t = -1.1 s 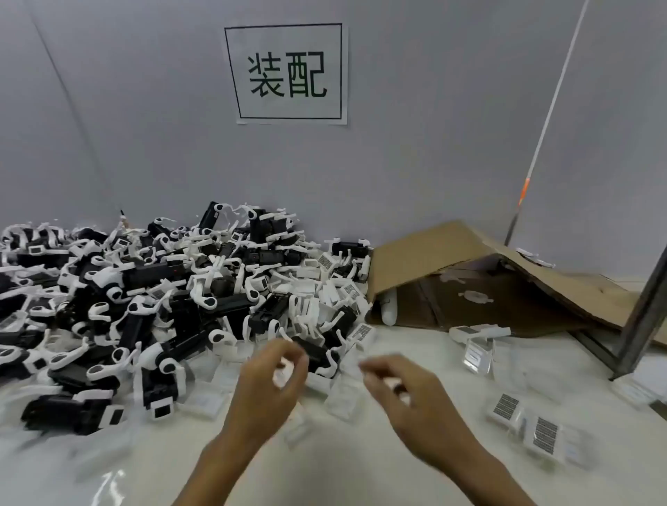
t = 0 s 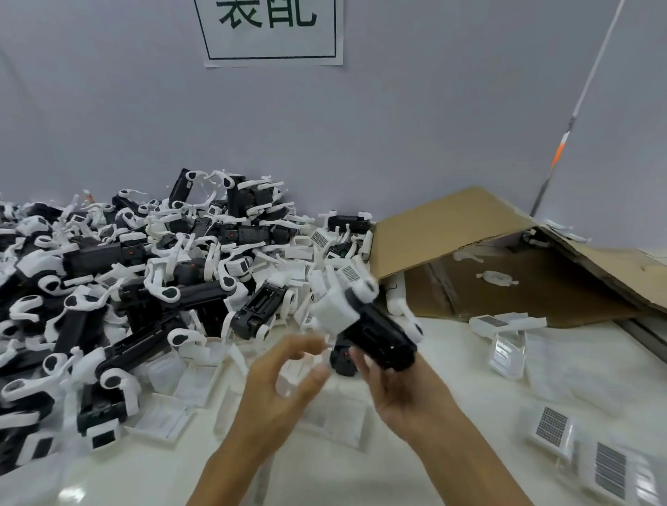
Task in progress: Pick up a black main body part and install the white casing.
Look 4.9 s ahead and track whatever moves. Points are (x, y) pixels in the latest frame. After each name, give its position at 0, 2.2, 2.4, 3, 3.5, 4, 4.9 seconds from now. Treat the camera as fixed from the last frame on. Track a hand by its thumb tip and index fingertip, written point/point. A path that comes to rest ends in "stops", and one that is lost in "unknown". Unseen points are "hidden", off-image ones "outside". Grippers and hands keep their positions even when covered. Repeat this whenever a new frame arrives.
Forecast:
black robot dog body with white legs: (370, 327) (333, 358) (334, 361) (316, 372) (267, 334) (280, 343) (292, 349)
right hand: (376, 334)/(360, 333) (300, 392)/(331, 313) (310, 382)/(337, 319) (369, 334)/(345, 326) (349, 350)/(331, 328) (301, 388)/(300, 333) (314, 392)/(302, 341)

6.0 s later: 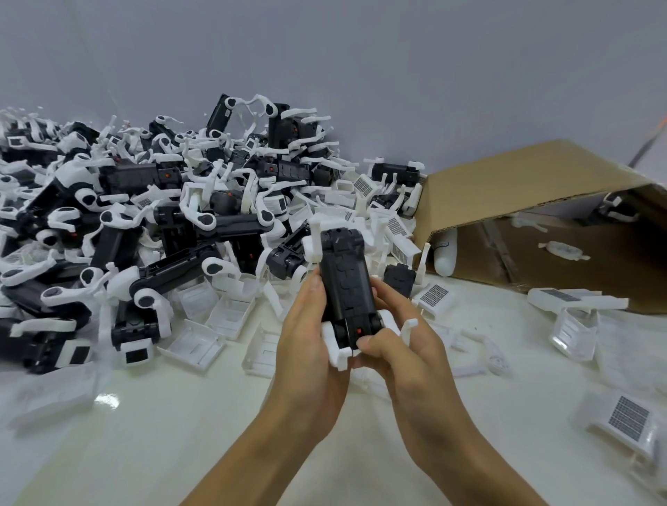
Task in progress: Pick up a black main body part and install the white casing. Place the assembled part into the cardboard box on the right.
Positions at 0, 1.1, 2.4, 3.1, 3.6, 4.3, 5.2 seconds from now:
black robot dog body with white legs: (348, 287) (295, 279) (364, 287) (375, 294) (380, 297) (547, 196) hidden
white casing with grid panel: (369, 380) (337, 356) (396, 303) (378, 299) (383, 301) (542, 167) hidden
left hand: (326, 276)/(363, 270) (296, 251)/(270, 264) (359, 299)/(367, 258) (369, 288)/(335, 258) (384, 300)/(343, 262) (418, 339)/(439, 283) (367, 282)/(370, 293)
right hand: (363, 347)/(353, 283) (332, 383)/(343, 329) (398, 294)/(414, 274) (394, 290)/(388, 273) (393, 290)/(372, 280) (567, 178)/(557, 183) (388, 312)/(405, 259)

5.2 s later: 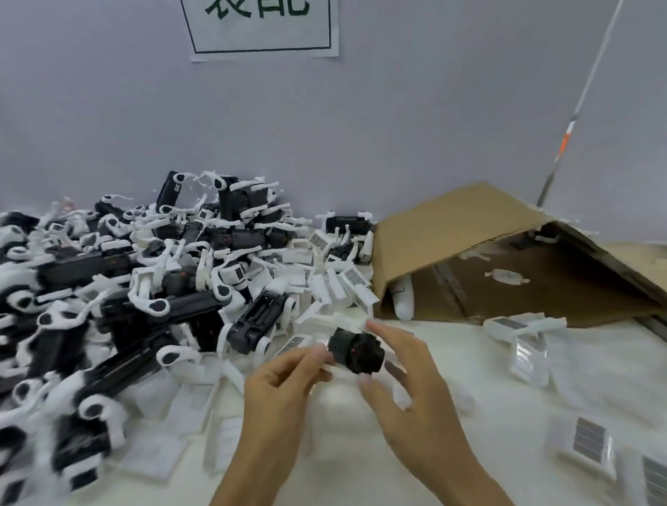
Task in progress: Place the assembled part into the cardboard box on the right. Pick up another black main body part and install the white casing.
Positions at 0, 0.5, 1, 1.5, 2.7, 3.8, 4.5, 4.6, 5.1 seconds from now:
black robot dog body with white legs: (354, 349) (358, 359) (347, 377) (344, 371) (343, 383) (342, 376) (340, 378) (338, 377) (335, 373)
white casing with grid panel: hidden hidden hidden hidden hidden (259, 400) (259, 400) (259, 400) (247, 387)
left hand: (327, 350)/(333, 359) (357, 365)/(363, 365) (348, 371)/(359, 355) (359, 382)/(355, 359) (353, 385)/(301, 367) (318, 360)/(344, 344) (314, 364)/(342, 346) (313, 363)/(341, 344) (345, 370)/(305, 337)
right hand: (353, 375)/(359, 322) (362, 430)/(348, 357) (326, 445)/(332, 386) (332, 427)/(338, 357) (450, 364)/(385, 362) (349, 435)/(346, 363) (349, 434)/(347, 369) (347, 433)/(345, 369) (396, 366)/(368, 344)

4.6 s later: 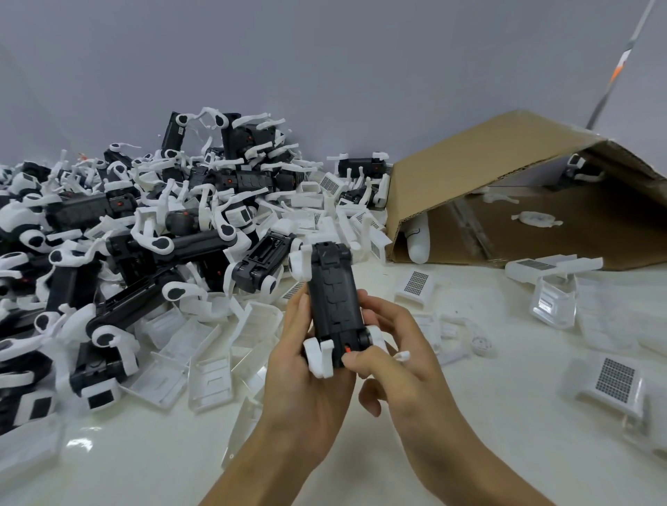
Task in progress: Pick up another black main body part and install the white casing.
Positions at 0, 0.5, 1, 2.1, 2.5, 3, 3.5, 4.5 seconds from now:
black robot dog body with white legs: (335, 300) (326, 288) (419, 288) (386, 297) (374, 304) (389, 297) (372, 306) (366, 320)
white casing with grid panel: (255, 327) (248, 319) (243, 313) (355, 293) (352, 301) (330, 285) (328, 313) (363, 319)
left hand: (316, 296)/(347, 279) (346, 298)/(304, 266) (253, 287)/(231, 287) (358, 340)/(353, 289) (351, 313)/(337, 298) (336, 348)/(334, 253) (314, 300)/(327, 313) (355, 314)/(375, 293)
right hand: (348, 362)/(348, 300) (401, 290)/(373, 275) (432, 281)/(408, 272) (382, 300)/(358, 295) (373, 312)/(347, 298) (396, 294)/(359, 298) (375, 310)/(349, 299) (372, 301)/(354, 299)

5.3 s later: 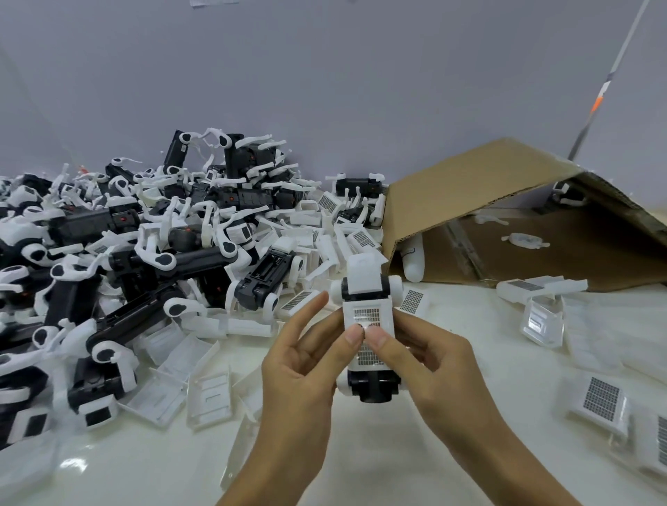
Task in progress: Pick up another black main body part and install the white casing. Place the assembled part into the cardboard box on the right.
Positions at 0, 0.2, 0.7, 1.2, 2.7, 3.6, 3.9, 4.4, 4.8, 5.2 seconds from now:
black robot dog body with white legs: (369, 334) (369, 332) (576, 220) hidden hidden hidden hidden hidden hidden hidden
black robot dog body with white legs: (264, 278) (264, 278) (264, 278) (276, 266) (338, 304) (352, 332) (299, 306) (324, 311) (319, 312) (318, 313)
white casing with grid panel: (368, 334) (369, 336) (575, 197) hidden hidden hidden hidden hidden hidden hidden
left hand: (368, 338)/(334, 292) (362, 334)/(339, 324) (283, 309)/(277, 296) (289, 277)/(270, 280) (360, 333)/(355, 303) (355, 339)/(323, 314) (286, 301)/(323, 293) (300, 307)/(351, 302) (303, 311)/(351, 309) (301, 314)/(349, 309)
right hand: (370, 328)/(355, 308) (371, 345)/(388, 312) (570, 189)/(572, 209) (490, 230)/(473, 250) (340, 370)/(369, 273) (385, 329)/(388, 270) (396, 346)/(374, 287) (322, 379)/(325, 352) (322, 378)/(325, 359) (322, 376)/(320, 353)

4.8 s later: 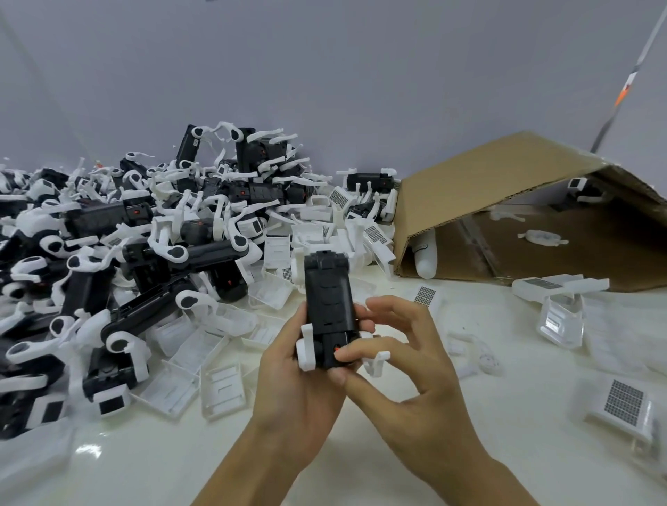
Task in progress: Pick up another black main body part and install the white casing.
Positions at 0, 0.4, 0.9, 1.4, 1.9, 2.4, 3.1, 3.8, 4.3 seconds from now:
black robot dog body with white legs: (330, 308) (329, 308) (316, 297) (407, 302) (392, 311) (388, 311) (372, 317) (383, 323) (384, 328)
white casing with grid panel: hidden hidden hidden (329, 308) (321, 319) (338, 308) (356, 310) (381, 328) (389, 332)
left hand: (313, 307)/(362, 306) (311, 310)/(361, 306) (304, 289)/(330, 279) (315, 305)/(325, 285) (336, 333)/(316, 303) (319, 329)/(349, 269) (370, 325)/(344, 276) (379, 323)/(363, 276) (404, 341)/(363, 278)
right hand: (333, 375)/(336, 355) (332, 373)/(330, 349) (365, 341)/(357, 312) (401, 308)/(395, 304) (399, 310)/(384, 306) (389, 314)/(384, 296) (385, 316)/(371, 295) (404, 309)/(379, 302) (415, 305)/(366, 316)

